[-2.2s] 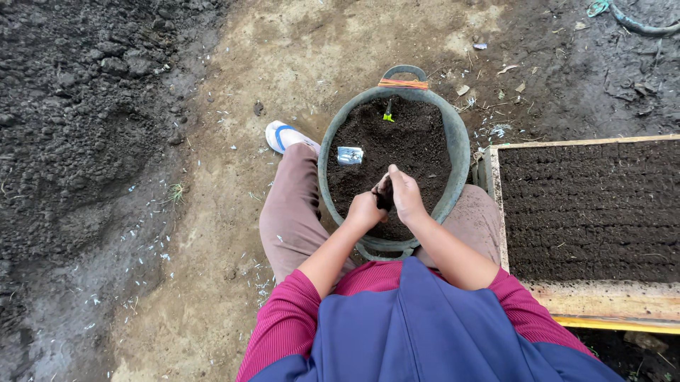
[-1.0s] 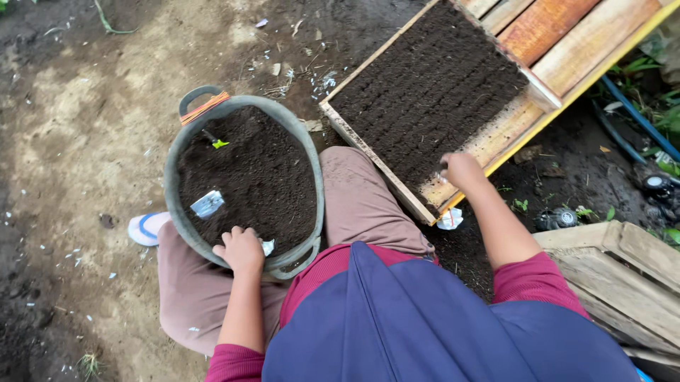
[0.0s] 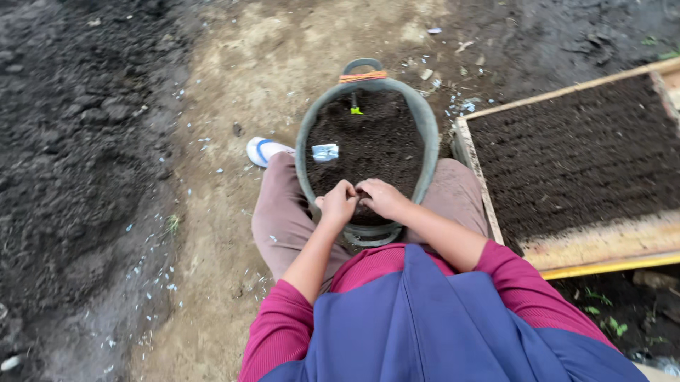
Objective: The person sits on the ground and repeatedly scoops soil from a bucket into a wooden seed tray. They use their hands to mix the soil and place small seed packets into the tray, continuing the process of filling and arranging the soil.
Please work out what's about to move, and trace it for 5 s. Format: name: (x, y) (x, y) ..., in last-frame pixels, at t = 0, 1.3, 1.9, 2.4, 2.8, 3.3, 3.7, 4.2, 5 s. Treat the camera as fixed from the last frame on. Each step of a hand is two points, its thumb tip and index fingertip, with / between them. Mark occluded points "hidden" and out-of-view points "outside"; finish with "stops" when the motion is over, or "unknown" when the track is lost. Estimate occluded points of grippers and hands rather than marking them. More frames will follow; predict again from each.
small plastic seedling bag: (358, 196) (354, 193) (364, 196) (356, 194) (421, 182) (542, 267) (531, 268) hidden hidden
small plastic seedling bag: hidden (364, 219) (364, 219) (364, 219) (364, 219) (364, 211) (364, 204) (365, 196) (355, 203)
left hand: (356, 198)/(353, 196) (351, 196)/(353, 191) (369, 207)/(363, 204) (357, 203)/(355, 193) (386, 197)/(385, 193) (373, 205)/(372, 199) (368, 200)/(369, 197) (370, 202)/(368, 195) (348, 192)/(342, 198)
right hand: (359, 202)/(355, 189) (372, 214)/(374, 205) (362, 157)/(357, 177) (357, 205)/(351, 187) (418, 191)/(415, 178) (541, 269)/(547, 262) (534, 267)/(533, 270) (376, 205)/(370, 183) (366, 206)/(359, 198)

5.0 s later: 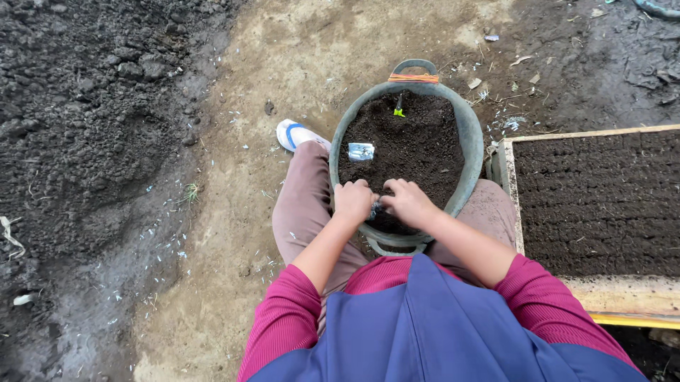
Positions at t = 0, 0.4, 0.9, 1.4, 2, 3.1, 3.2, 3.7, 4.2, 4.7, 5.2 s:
small plastic seedling bag: (377, 204) (362, 184) (387, 198) (389, 196) (391, 194) (550, 286) hidden hidden hidden hidden hidden
small plastic seedling bag: hidden (367, 209) (367, 209) (367, 209) (367, 209) (367, 209) (372, 204) (389, 201) (383, 188) (375, 183) (385, 194)
left hand: (375, 195)/(368, 199) (357, 182)/(362, 179) (383, 206)/(387, 198) (392, 210)/(389, 204) (388, 200)/(389, 188) (373, 201)/(370, 196) (380, 197)/(379, 195) (389, 197)/(386, 194) (379, 190)/(378, 191) (372, 182)/(374, 177) (387, 204)/(383, 198)
right hand: (391, 212)/(385, 203) (385, 184)/(383, 174) (395, 172)/(394, 181) (388, 164)/(384, 180) (394, 199)/(391, 188) (563, 287)/(560, 282) (562, 256)/(570, 266) (395, 199)/(392, 195) (391, 199)/(389, 199) (382, 224)/(383, 211) (393, 154)/(390, 162)

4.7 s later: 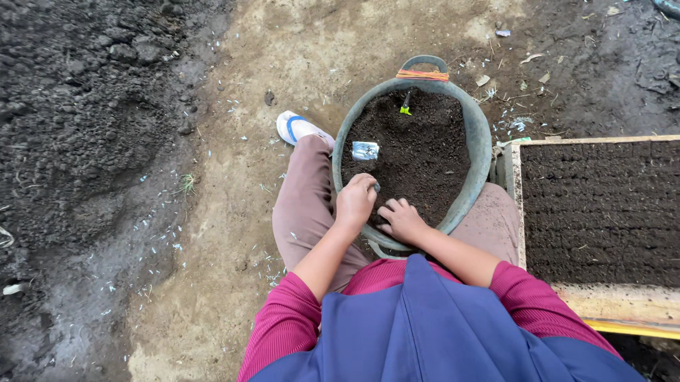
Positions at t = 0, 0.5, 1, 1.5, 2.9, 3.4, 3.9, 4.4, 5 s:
small plastic seedling bag: (375, 187) (385, 198) (381, 193) (420, 204) (559, 295) hidden hidden hidden hidden
small plastic seedling bag: hidden hidden hidden hidden (367, 146) (357, 144) (378, 188) (368, 196) (375, 193)
left hand: (373, 187)/(375, 183) (387, 209)/(383, 203) (381, 207)/(381, 199) (415, 211)/(417, 205) (356, 136)/(353, 132) (347, 129)/(348, 133) (376, 186)/(376, 182) (362, 188)/(364, 192) (372, 195)/(374, 189)
right hand: (381, 229)/(383, 215) (396, 161)/(392, 169) (392, 190)/(380, 179) (422, 211)/(422, 196) (556, 284)/(572, 275) (498, 183)/(511, 164) (384, 186)/(380, 182) (369, 205)/(374, 202) (387, 216)/(390, 209)

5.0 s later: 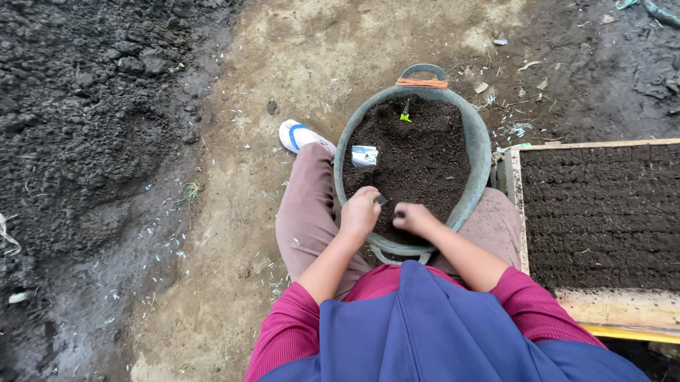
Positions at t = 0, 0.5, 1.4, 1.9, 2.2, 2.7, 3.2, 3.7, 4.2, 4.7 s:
small plastic seedling bag: (380, 201) (388, 206) (397, 204) (588, 294) (550, 295) (555, 295) hidden hidden hidden hidden
small plastic seedling bag: hidden hidden hidden hidden hidden (363, 150) (352, 151) (366, 198) (374, 196) (377, 196)
left hand: (377, 203)/(379, 196) (391, 216)/(384, 209) (396, 213)/(398, 198) (492, 239)/(500, 227) (437, 217)/(442, 208) (359, 151)/(352, 133) (342, 143)/(342, 146) (362, 188)/(360, 186) (368, 208)/(366, 200) (374, 195)/(378, 191)
right hand: (392, 223)/(395, 216) (398, 168)/(387, 184) (399, 211)/(397, 199) (582, 302)/(587, 295) (556, 287)/(561, 284) (561, 283)/(575, 281) (528, 196)/(543, 181) (366, 191)/(370, 188) (389, 198)/(385, 196) (405, 195)/(410, 188)

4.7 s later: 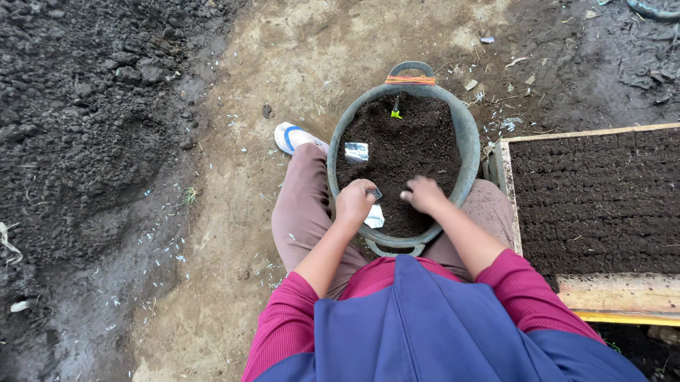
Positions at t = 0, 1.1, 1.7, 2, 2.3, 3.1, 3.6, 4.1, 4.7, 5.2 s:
small plastic seedling bag: (374, 194) (390, 192) (397, 198) (533, 228) (586, 302) hidden hidden hidden hidden hidden
small plastic seedling bag: (374, 216) (374, 216) (374, 216) (374, 216) (374, 216) (378, 208) (382, 217) (380, 213) (368, 208) (375, 194)
left hand: (371, 194)/(376, 190) (399, 207)/(394, 205) (401, 214)/(400, 205) (469, 225)/(474, 214) (516, 260)/(532, 244) (377, 206)/(376, 203) (374, 207)/(370, 210) (380, 202)/(376, 202) (361, 196)/(368, 198) (375, 194)/(377, 189)
right hand: (402, 194)/(407, 187) (386, 170)/(383, 184) (398, 205)/(397, 193) (529, 234)/(529, 223) (584, 308)/(592, 303) (440, 198)/(439, 192) (382, 203)/(381, 202) (385, 208)/(385, 201) (378, 209)/(374, 204) (387, 230)/(385, 217)

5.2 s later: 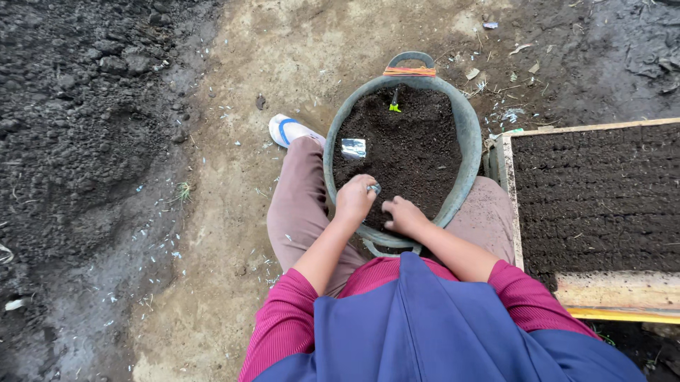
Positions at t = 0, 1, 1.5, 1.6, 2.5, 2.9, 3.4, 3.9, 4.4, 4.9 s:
small plastic seedling bag: (374, 189) (382, 188) (431, 201) (502, 221) (557, 269) hidden hidden hidden hidden hidden
small plastic seedling bag: hidden hidden (368, 208) (368, 208) (361, 203) (379, 197) (375, 200) (382, 199) (380, 194) (388, 197)
left hand: (374, 190)/(376, 185) (383, 199)/(384, 183) (425, 211)/(425, 202) (474, 223)/(473, 224) (352, 187)/(350, 187) (372, 190)/(371, 189) (372, 193)/(365, 182) (388, 190)/(382, 190) (366, 183)/(372, 182) (384, 194)/(388, 190)
right hand: (386, 225)/(384, 212) (397, 191)/(387, 170) (437, 207)/(434, 200) (499, 228)/(495, 214) (557, 256)/(573, 268) (379, 198)/(381, 185) (381, 191)/(380, 186) (395, 197)/(393, 195) (398, 186)/(391, 178) (390, 191)/(394, 194)

